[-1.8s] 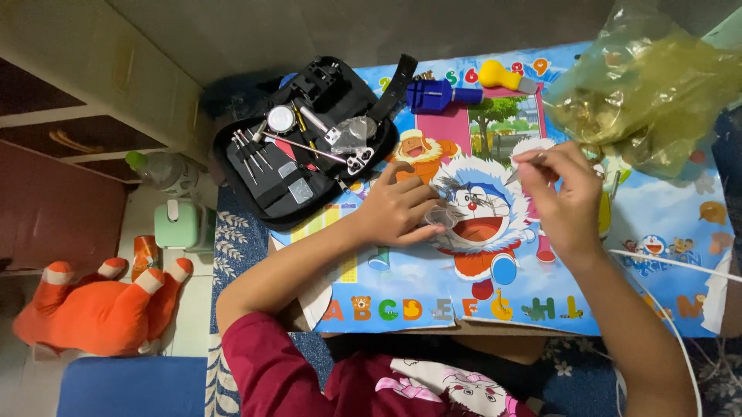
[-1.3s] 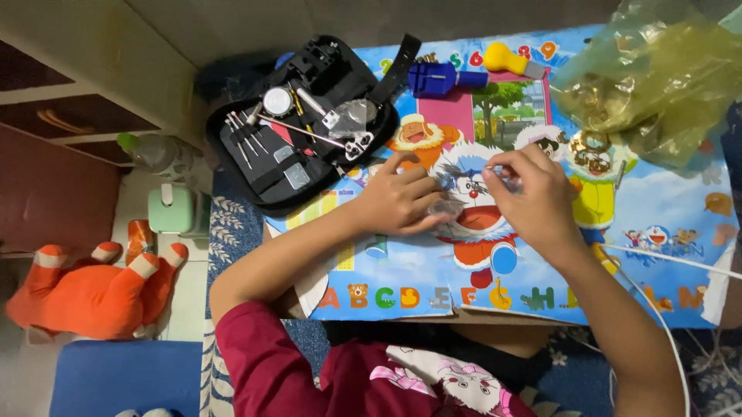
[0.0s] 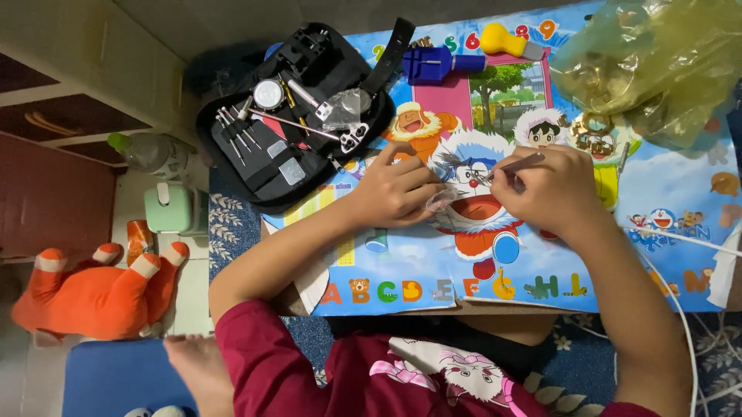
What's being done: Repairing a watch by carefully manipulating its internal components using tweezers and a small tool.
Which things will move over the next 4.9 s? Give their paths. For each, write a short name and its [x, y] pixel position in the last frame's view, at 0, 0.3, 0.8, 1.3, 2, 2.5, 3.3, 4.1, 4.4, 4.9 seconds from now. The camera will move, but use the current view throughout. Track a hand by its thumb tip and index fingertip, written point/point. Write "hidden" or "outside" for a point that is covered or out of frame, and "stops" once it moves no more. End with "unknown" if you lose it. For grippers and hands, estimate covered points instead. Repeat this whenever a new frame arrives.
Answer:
metal tweezers: [517, 166] [507, 168] [506, 160] [517, 148] [532, 145] [512, 155] [517, 151] [500, 183] [492, 173] [492, 173]
small clear plastic container: [442, 199] [442, 199] [440, 199] [442, 197] [442, 202] [441, 200] [434, 188] [431, 186] stops
left hand: [443, 206]/[441, 190] [444, 206]/[441, 189] [442, 207]/[441, 189] [443, 205]/[438, 188] [446, 209]/[434, 193] [443, 215]/[438, 190] [440, 189]/[431, 182] [439, 192]/[442, 176] [435, 194]/[440, 174] [434, 197]/[441, 171]
right hand: [502, 164]/[506, 174] [493, 170]/[504, 181] [492, 170]/[505, 179] [489, 168]/[507, 186] [506, 164]/[502, 185] [480, 179]/[486, 206] [499, 165]/[502, 186] [474, 188]/[477, 185] [469, 183]/[479, 182] [470, 176]/[489, 186]

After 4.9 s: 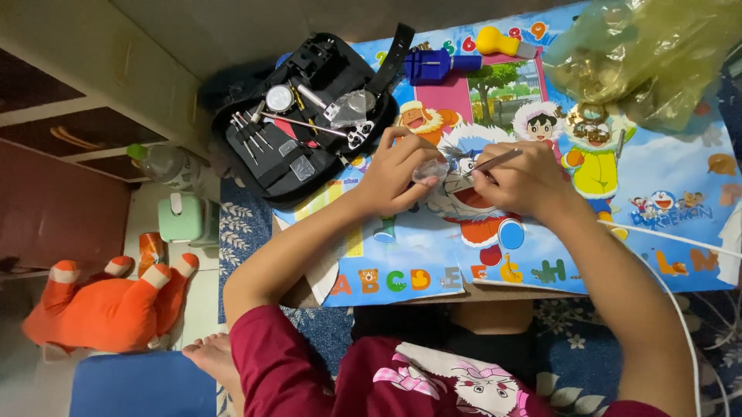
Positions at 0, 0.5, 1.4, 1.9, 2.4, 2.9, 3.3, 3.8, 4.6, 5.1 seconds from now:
metal tweezers: [494, 162] [493, 169] [498, 165] [496, 162] [494, 159] [531, 154] [509, 180] [489, 182] [516, 164] [510, 179]
small clear plastic container: [430, 171] [428, 171] [432, 176] [434, 178] [434, 180] [441, 183] stops
left hand: [438, 182]/[444, 159] [435, 178]/[441, 158] [433, 182]/[442, 163] [437, 182]/[444, 163] [437, 186]/[442, 166] [445, 192]/[431, 178] [445, 191]/[433, 178] [445, 185]/[434, 179] [438, 183]/[438, 175] [438, 184]/[437, 172]
right hand: [472, 166]/[491, 176] [474, 170]/[491, 179] [478, 165]/[501, 178] [476, 163]/[495, 175] [473, 164]/[491, 173] [492, 158]/[497, 176] [475, 174]/[480, 191] [457, 177]/[465, 186] [494, 176]/[504, 184] [495, 189]/[512, 197]

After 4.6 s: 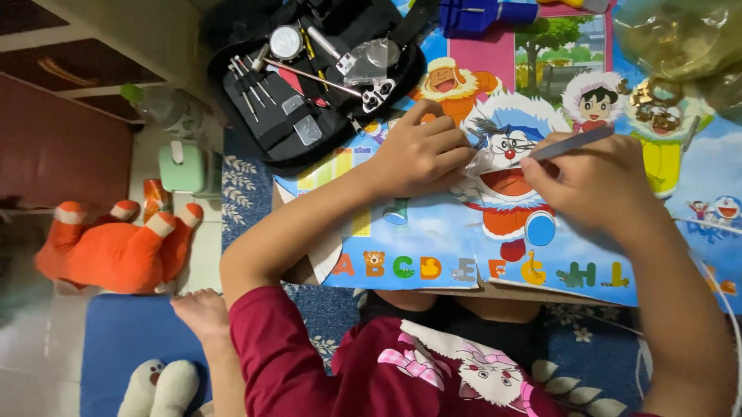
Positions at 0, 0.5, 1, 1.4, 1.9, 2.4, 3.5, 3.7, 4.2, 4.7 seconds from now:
metal tweezers: [561, 147] [552, 166] [553, 185] outside hidden hidden [490, 92] [493, 94] [652, 42] [564, 69]
small clear plastic container: [477, 164] [476, 165] [475, 171] [477, 161] [479, 164] [479, 162] [468, 147] [464, 142] [467, 139] [470, 141]
left hand: [467, 163]/[468, 154] [466, 163]/[467, 151] [477, 166]/[461, 162] [465, 164]/[469, 148] [468, 167]/[472, 151] [465, 160]/[468, 151] [483, 159]/[458, 146] [477, 152]/[458, 142] [470, 152]/[461, 135] [472, 155]/[461, 139]
right hand: [533, 160]/[541, 169] [532, 176]/[551, 187] [525, 179]/[542, 195] [721, 56]/[704, 69] outside outside [472, 113]/[553, 118] [470, 116]/[554, 124] [595, 56]/[615, 67] outside

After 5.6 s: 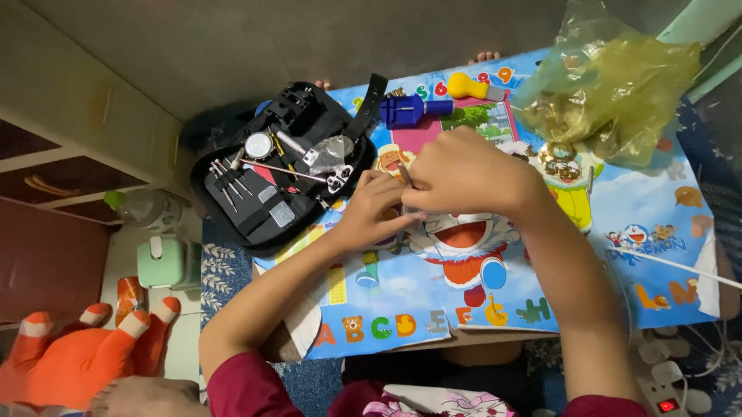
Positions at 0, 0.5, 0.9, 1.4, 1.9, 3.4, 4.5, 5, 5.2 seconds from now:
metal tweezers: [406, 176] [398, 185] [429, 181] [470, 157] [437, 167] [430, 175] [436, 157] [438, 162] [439, 166]
left hand: [426, 218]/[413, 207] [419, 211]/[400, 212] [412, 201]/[399, 206] [416, 207]/[387, 209] [416, 211]/[401, 206] [415, 219]/[407, 210] [418, 221]/[416, 210] stops
right hand: [402, 196]/[457, 193] [397, 202]/[450, 203] [438, 184]/[488, 197] [476, 169]/[506, 191] [433, 182]/[469, 189] [433, 196]/[464, 197] [432, 179]/[462, 190] [437, 183]/[462, 186] [440, 187]/[469, 191]

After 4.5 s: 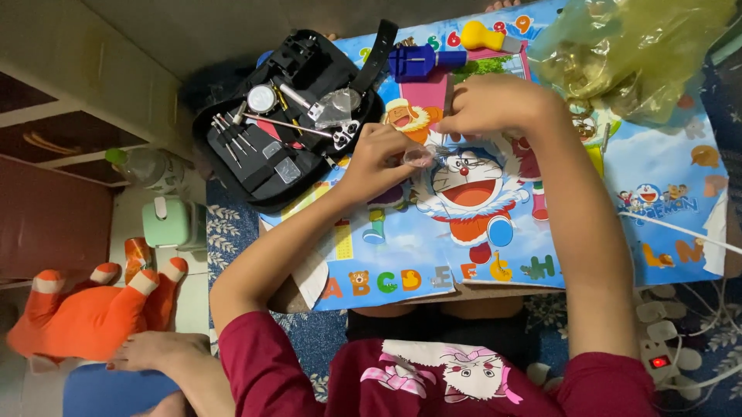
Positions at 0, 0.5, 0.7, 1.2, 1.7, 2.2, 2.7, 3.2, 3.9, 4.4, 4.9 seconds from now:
metal tweezers: [448, 102] [450, 106] [451, 111] [446, 109] [449, 103] [454, 99] [521, 21] [591, 8] [493, 107] [482, 177] [504, 154]
right hand: [442, 125]/[474, 138] [448, 128]/[474, 133] [451, 133]/[481, 138] [452, 131]/[478, 133] [455, 132]/[477, 136] [455, 128]/[486, 139] [488, 54]/[505, 61] [520, 20]/[536, 38] [469, 89]/[495, 107] [448, 173]/[467, 186] [460, 143]/[467, 163]

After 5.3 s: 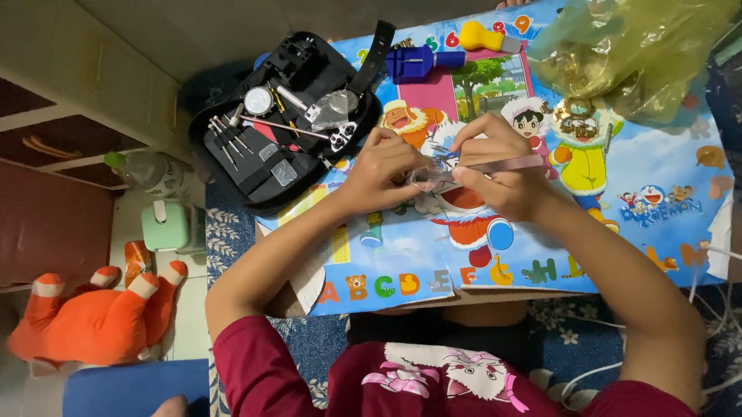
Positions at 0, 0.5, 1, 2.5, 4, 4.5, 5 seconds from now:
metal tweezers: [493, 167] [483, 166] [480, 184] [472, 218] [469, 218] [468, 217] [458, 226]
right hand: [455, 164]/[471, 185] [455, 165]/[470, 183] [448, 173]/[463, 194] [447, 196]/[450, 193] [446, 196]/[454, 194] [445, 195]/[452, 194] [438, 207]/[452, 196]

